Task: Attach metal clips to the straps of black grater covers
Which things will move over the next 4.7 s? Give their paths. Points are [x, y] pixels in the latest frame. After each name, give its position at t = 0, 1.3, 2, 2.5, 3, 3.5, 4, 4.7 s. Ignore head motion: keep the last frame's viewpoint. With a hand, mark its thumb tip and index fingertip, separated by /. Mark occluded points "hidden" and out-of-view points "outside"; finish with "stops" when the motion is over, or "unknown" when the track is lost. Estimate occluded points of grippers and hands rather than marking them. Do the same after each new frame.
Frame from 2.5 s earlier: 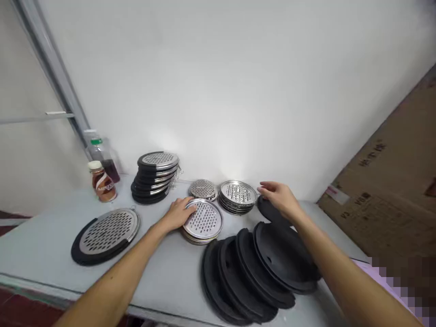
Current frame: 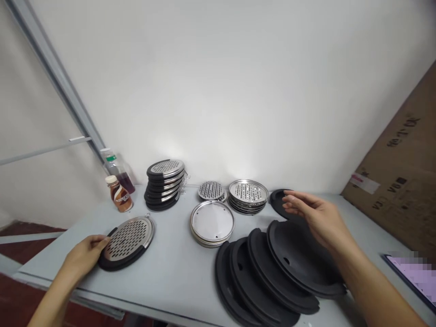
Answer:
black grater cover: [125, 247] hidden [291, 244] [299, 263] stops
perforated steel lid: [129, 237] hidden [310, 184] [304, 190] [309, 212] [300, 215] [293, 214] [263, 204]
round metal tray with gold inside: hidden hidden hidden [295, 190] [287, 211] [277, 214] [272, 216] [219, 186]
right hand: [287, 196]/[285, 193] [286, 201]/[279, 179] [336, 185]/[341, 179] unknown

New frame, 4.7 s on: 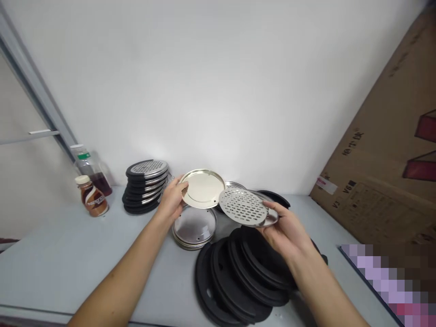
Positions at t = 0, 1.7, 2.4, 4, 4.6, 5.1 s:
black grater cover: [266, 257] [266, 257] [266, 257] [283, 236] [216, 211] [212, 250]
perforated steel lid: [243, 206] [236, 216] [229, 191] stops
round metal tray with gold inside: [202, 189] [197, 223] stops
small metal mesh disc: hidden [207, 187] [194, 189] stops
small metal clip: hidden hidden hidden hidden [247, 199] [239, 220]
left hand: [190, 184]/[189, 176] [199, 186]/[200, 182] [186, 184]/[184, 184] [259, 257]/[269, 237] [208, 208]/[208, 193] [206, 236]/[218, 210]
right hand: [262, 201]/[255, 192] [249, 199]/[245, 199] [241, 174]/[241, 173] [271, 202]/[266, 204] [252, 201]/[245, 203] [242, 219]/[238, 215]

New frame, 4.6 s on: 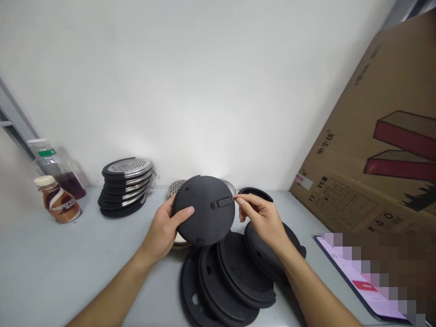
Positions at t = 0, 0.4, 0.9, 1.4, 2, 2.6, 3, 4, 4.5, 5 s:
black grater cover: [204, 211] [200, 252] [180, 286] [194, 271] [191, 277] [199, 264] [205, 261] [209, 264] [231, 213] [297, 208]
small metal clip: [235, 197] [227, 218] [211, 227] [215, 228] [215, 230] [216, 217] [221, 218] [217, 218] [317, 173] [376, 176]
left hand: [195, 208]/[196, 192] [194, 238]/[206, 209] [197, 232]/[205, 228] [201, 231]/[204, 234] [202, 227]/[207, 228] [203, 218]/[205, 219] [205, 221]/[205, 221] [207, 224]/[206, 223] [230, 187]/[227, 190] [316, 216]/[312, 221]
right hand: [240, 199]/[233, 200] [230, 217]/[226, 214] [224, 233]/[214, 225] [227, 233]/[219, 229] [228, 238]/[215, 227] [225, 224]/[216, 215] [231, 219]/[224, 221] [226, 220]/[221, 219] [323, 180]/[320, 182] [389, 188]/[383, 188]

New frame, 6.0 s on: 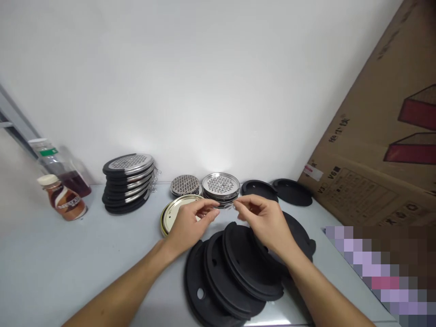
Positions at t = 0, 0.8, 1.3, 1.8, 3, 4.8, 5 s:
black grater cover: [251, 263] [241, 254] [208, 198] [194, 249] [204, 259] hidden [261, 192]
small metal clip: [230, 203] hidden hidden hidden hidden [249, 219] hidden
small metal clip: hidden hidden [244, 208] [224, 219] [221, 212] [269, 184] [253, 210]
left hand: [220, 212]/[222, 207] [244, 281]/[250, 267] [196, 200]/[197, 191] [199, 228]/[211, 211] [206, 220]/[216, 207] unknown
right hand: [238, 201]/[234, 205] [243, 215]/[239, 219] [244, 199]/[230, 188] [226, 224]/[213, 214] [230, 218]/[220, 212] [277, 182]/[272, 185] [256, 204]/[252, 208]

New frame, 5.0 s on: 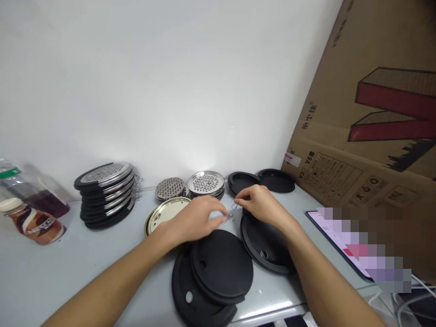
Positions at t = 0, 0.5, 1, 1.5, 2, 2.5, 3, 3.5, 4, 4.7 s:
black grater cover: [222, 266] [218, 259] [185, 211] [181, 262] [175, 275] [178, 273] [183, 265] [185, 259] [192, 256] [191, 269]
small metal clip: [236, 205] [228, 217] hidden hidden hidden hidden hidden hidden hidden hidden
small metal clip: hidden hidden [212, 185] [195, 214] [197, 225] [198, 224] [194, 219] [195, 212] [197, 211] [190, 221]
left hand: [225, 217]/[233, 215] [219, 299]/[236, 275] [172, 211]/[177, 189] [181, 230]/[191, 211] [185, 228]/[192, 227] [186, 228]/[194, 224] [186, 225]/[195, 221] [185, 219]/[183, 224] [187, 220]/[185, 225] [192, 225]/[187, 231]
right hand: [238, 199]/[235, 204] [229, 218]/[231, 223] [213, 204]/[210, 188] [198, 218]/[198, 218] [205, 230]/[195, 222] [207, 230]/[201, 224] [201, 221]/[196, 218] [203, 214]/[197, 216] [202, 210]/[200, 213] [196, 218]/[193, 215]

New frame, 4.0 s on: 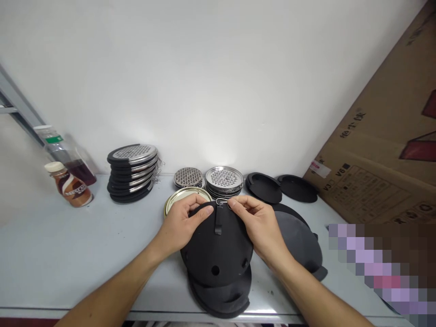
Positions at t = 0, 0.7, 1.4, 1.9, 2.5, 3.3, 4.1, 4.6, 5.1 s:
black grater cover: [217, 243] [215, 255] [305, 189] [302, 193] stops
black grater cover: [293, 243] [293, 243] [293, 243] [293, 244] [284, 233] [205, 210] [197, 259] [203, 251] [213, 261]
small metal clip: [222, 202] [215, 210] [406, 158] [352, 167] [294, 186] hidden hidden hidden hidden
small metal clip: hidden hidden hidden hidden [288, 254] [237, 195] [220, 217] [218, 211] [214, 211]
left hand: [214, 208]/[210, 213] [218, 214]/[211, 219] [311, 192]/[309, 196] [319, 250]/[301, 234] [253, 224]/[270, 221] [195, 195]/[197, 180] [209, 214]/[215, 220] [210, 210]/[215, 216] [218, 216]/[226, 215]
right hand: [229, 201]/[225, 204] [223, 208]/[217, 205] [414, 173]/[412, 170] [363, 168]/[359, 160] [291, 187]/[288, 189] [240, 200]/[230, 198] [228, 224]/[216, 214] [226, 213]/[218, 209] [222, 213]/[211, 209]

